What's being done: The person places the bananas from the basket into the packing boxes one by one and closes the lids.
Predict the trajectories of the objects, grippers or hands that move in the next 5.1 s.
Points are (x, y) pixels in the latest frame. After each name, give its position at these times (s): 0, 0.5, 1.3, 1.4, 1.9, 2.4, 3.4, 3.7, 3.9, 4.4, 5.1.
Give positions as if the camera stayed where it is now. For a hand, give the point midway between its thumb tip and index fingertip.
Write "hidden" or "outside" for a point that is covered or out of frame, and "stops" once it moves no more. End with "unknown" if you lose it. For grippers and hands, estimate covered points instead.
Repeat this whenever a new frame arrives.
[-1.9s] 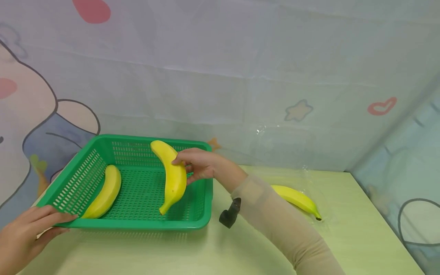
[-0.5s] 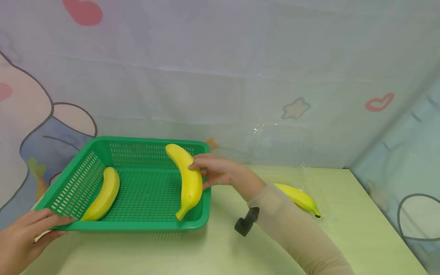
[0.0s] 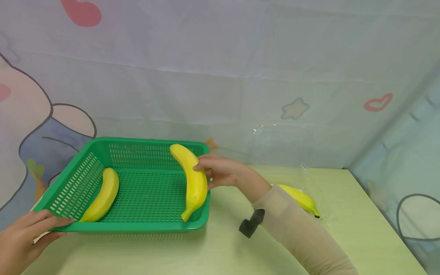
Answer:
yellow banana: (196, 180) (202, 179) (210, 179) (211, 179) (219, 180) (229, 179) (246, 180) (251, 180) (254, 181) (262, 182) (272, 183)
right hand: (192, 167) (197, 165) (204, 166) (206, 166) (213, 167) (223, 166) (240, 166) (243, 167) (246, 169) (255, 168) (262, 170)

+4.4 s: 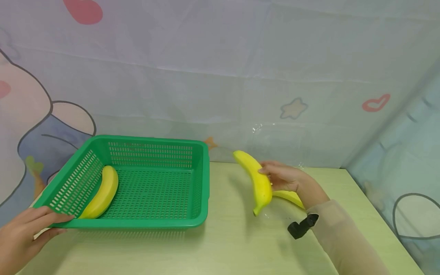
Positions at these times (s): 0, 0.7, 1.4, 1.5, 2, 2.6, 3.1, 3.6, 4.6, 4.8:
yellow banana: (261, 181) (270, 181) (278, 182) (279, 182) (282, 183) (285, 185) (289, 185) (290, 187) (289, 191) (288, 194)
right hand: (253, 167) (260, 169) (268, 171) (269, 171) (273, 171) (276, 171) (278, 171) (279, 174) (277, 184) (276, 187)

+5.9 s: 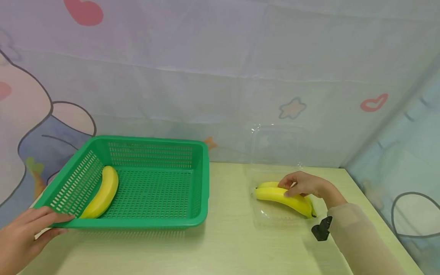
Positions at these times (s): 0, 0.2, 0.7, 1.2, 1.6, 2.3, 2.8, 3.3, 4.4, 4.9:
right hand: (276, 188) (276, 188) (276, 184) (273, 177) (270, 173) (266, 170) (260, 167) (253, 164) (234, 159) (225, 156)

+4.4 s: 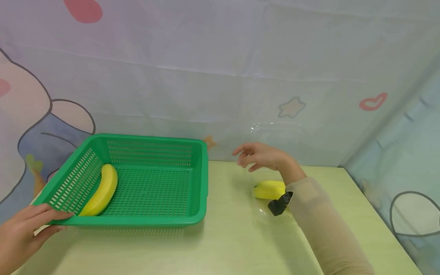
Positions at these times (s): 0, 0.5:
right hand: (234, 158) (225, 155)

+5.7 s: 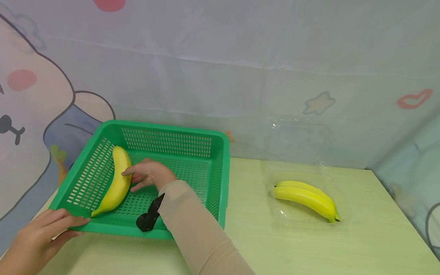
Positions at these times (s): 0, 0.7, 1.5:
yellow banana: (120, 183) (120, 181) (126, 172)
right hand: (130, 171) (125, 173) (129, 162)

